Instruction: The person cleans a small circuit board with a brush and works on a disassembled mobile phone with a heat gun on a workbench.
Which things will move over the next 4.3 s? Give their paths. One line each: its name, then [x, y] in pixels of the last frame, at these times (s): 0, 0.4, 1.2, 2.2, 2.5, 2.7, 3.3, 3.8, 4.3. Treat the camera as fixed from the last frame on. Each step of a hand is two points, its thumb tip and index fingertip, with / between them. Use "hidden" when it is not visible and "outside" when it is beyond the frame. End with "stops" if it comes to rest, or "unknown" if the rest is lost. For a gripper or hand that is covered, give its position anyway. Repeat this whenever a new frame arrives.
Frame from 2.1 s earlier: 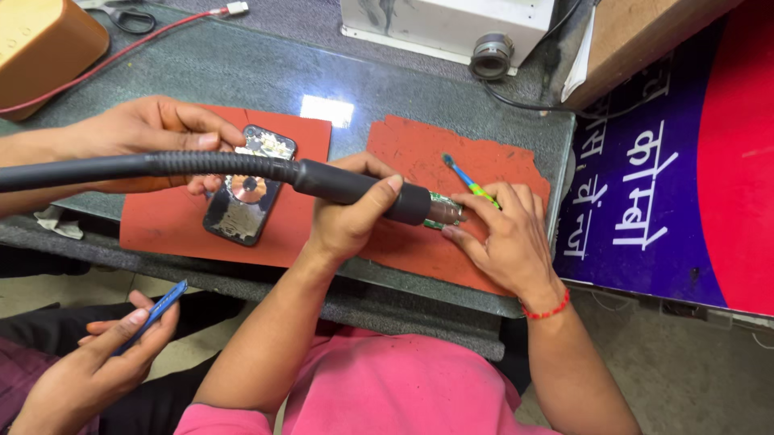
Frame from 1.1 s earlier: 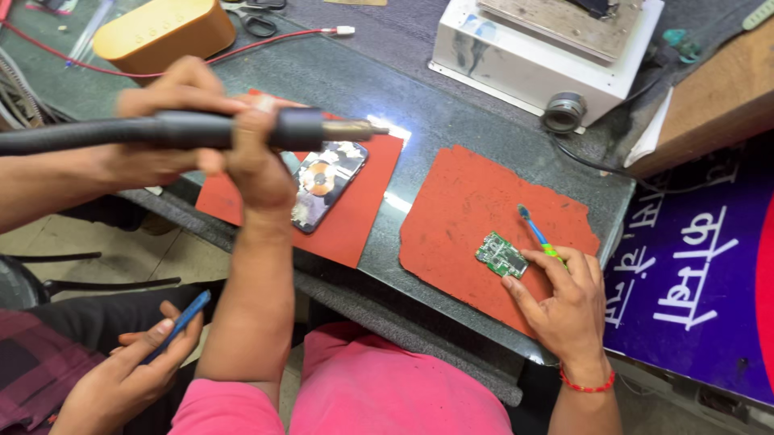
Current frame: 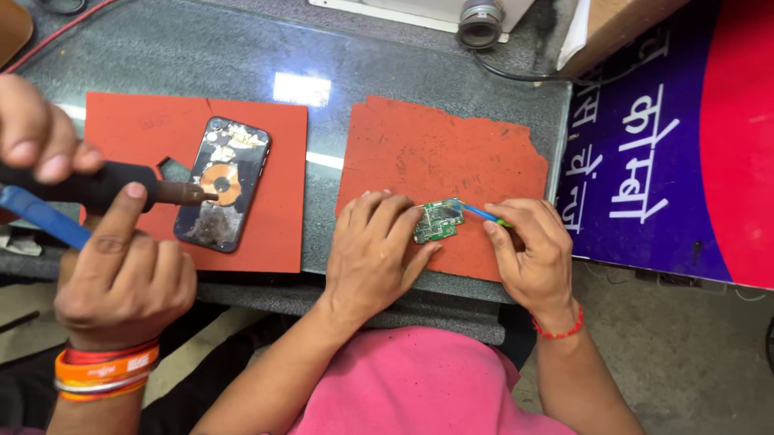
black heat gun: [103, 185] [84, 148] [97, 142] [100, 208] [100, 238] [78, 248] [10, 264] outside outside
blue and green toothbrush: [496, 220] [479, 225] [470, 227] [482, 223] [479, 226] [485, 218] [482, 230] [479, 216] [471, 222]
small green circuit board: [438, 221] [436, 222] [439, 229] [436, 228] [434, 230] [436, 231] [434, 238] [427, 227] [427, 230]
left hand: [434, 248]/[419, 211] [424, 246]/[420, 226] [375, 245]/[233, 218] [435, 250]/[424, 223] [435, 252]/[426, 225] [434, 252]/[426, 226] [432, 264]/[419, 241] [419, 256]/[408, 233] [423, 256]/[412, 233]
right hand: [489, 224]/[493, 208] [479, 226]/[471, 207] [469, 229]/[465, 218] [478, 233]/[467, 212] [482, 237]/[458, 214] [487, 227]/[461, 208] [473, 241]/[456, 226] [473, 233]/[454, 218] [470, 229]/[454, 221]

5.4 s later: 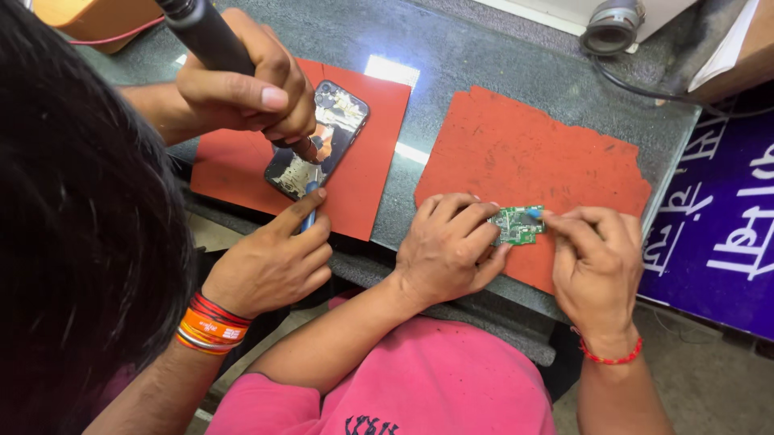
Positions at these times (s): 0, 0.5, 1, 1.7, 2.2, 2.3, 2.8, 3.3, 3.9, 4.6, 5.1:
blue and green toothbrush: [561, 222] [558, 225] [545, 236] [549, 228] [554, 226] [539, 237] [545, 232] [551, 228] [543, 241] [548, 235] [542, 238]
left hand: [506, 247]/[496, 227] [506, 246]/[494, 230] [507, 241]/[495, 227] [506, 244]/[494, 226] [503, 245]/[491, 229] [506, 243]/[491, 231] [505, 245]/[494, 227] [502, 246]/[491, 230] [502, 247]/[486, 236] stops
right hand: [551, 232]/[538, 220] [553, 233]/[540, 221] [554, 240]/[533, 224] [546, 236]/[531, 226] [543, 235]/[532, 226] [541, 238]/[528, 226] [542, 239]/[530, 227] [543, 239]/[529, 226] [545, 242]/[527, 229] [538, 239]/[529, 228] [537, 243]/[523, 229]

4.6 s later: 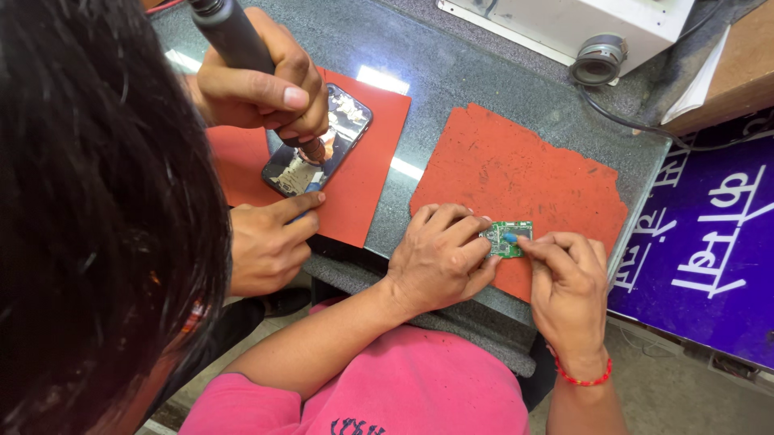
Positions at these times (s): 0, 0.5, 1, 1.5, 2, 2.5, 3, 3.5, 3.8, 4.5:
black heat gun: [256, 73] [260, 77] [275, 83] [277, 78] [273, 68] [262, 69] [263, 71] [265, 69] [265, 66] [248, 57]

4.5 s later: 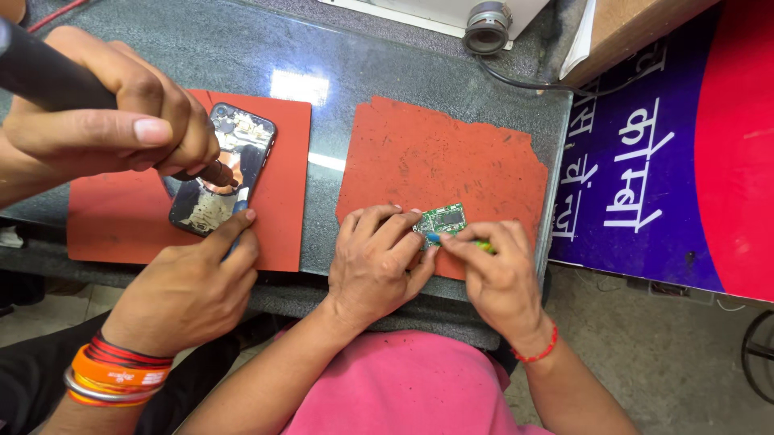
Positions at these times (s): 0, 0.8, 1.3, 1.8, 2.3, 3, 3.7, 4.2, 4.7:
black heat gun: [97, 103] [104, 88] [97, 92] [110, 105] [120, 102] [138, 103] [146, 111] [149, 107] [155, 113]
blue and green toothbrush: [467, 243] [458, 216] [486, 223] [481, 232] [472, 243] [471, 243] [473, 240] [471, 244] [472, 237]
small green circuit board: [439, 225] [435, 226] [438, 228] [434, 239] stops
left hand: [431, 248]/[416, 241] [437, 248]/[421, 248] [432, 252]/[432, 210] [419, 258]/[430, 229] [421, 261]/[426, 238] [425, 263]/[421, 247] stops
right hand: [473, 247]/[450, 234] [456, 227]/[437, 219] [481, 232]/[462, 224] [472, 235]/[460, 229] [464, 246]/[452, 239] [465, 247]/[450, 240] [466, 246]/[454, 239] [469, 247]/[454, 243] [473, 245]/[459, 233]

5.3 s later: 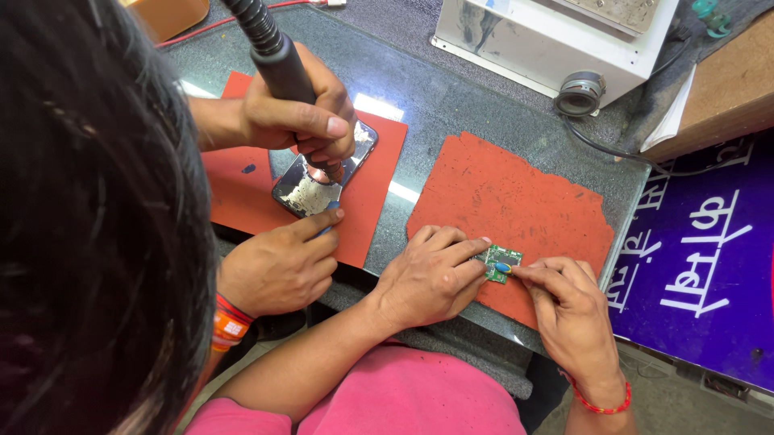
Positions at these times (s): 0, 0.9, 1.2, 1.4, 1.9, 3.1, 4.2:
black heat gun: [298, 101] [288, 87] [294, 89] [292, 89] [298, 83] [305, 72] [310, 59]
blue and green toothbrush: [530, 275] [529, 277] [531, 279] [526, 278] [536, 273] [542, 273] [570, 242]
left hand: [483, 281]/[481, 268] [484, 285]/[481, 268] [486, 286]/[483, 273] [482, 285]/[482, 268] [482, 282]/[478, 269] [488, 285]/[487, 267] [465, 287]/[462, 278]
right hand: [531, 283]/[518, 268] [527, 284]/[516, 269] [528, 282]/[519, 270] [526, 284]/[516, 271] [532, 280]/[523, 267] [536, 276]/[534, 262] [562, 247]/[561, 235]

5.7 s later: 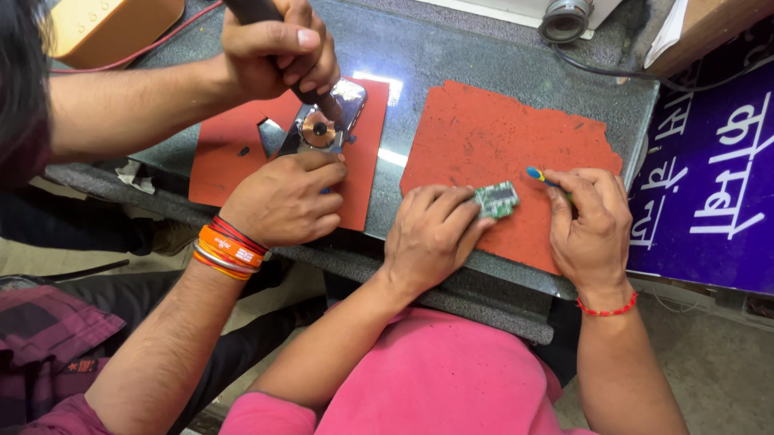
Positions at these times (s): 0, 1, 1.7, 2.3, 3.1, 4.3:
black heat gun: [281, 42] [259, 63] [293, 60] [273, 50] [272, 45] [271, 44]
blue and green toothbrush: [558, 187] [542, 188] [546, 199] [539, 203] stops
left hand: [489, 222]/[477, 206] [451, 270]/[449, 237] [454, 273]/[452, 238] [449, 274]/[450, 239] [364, 249]/[360, 232] [403, 299]/[394, 283]
right hand: [552, 190]/[550, 178] [535, 191]/[539, 179] [535, 202]/[541, 188] stops

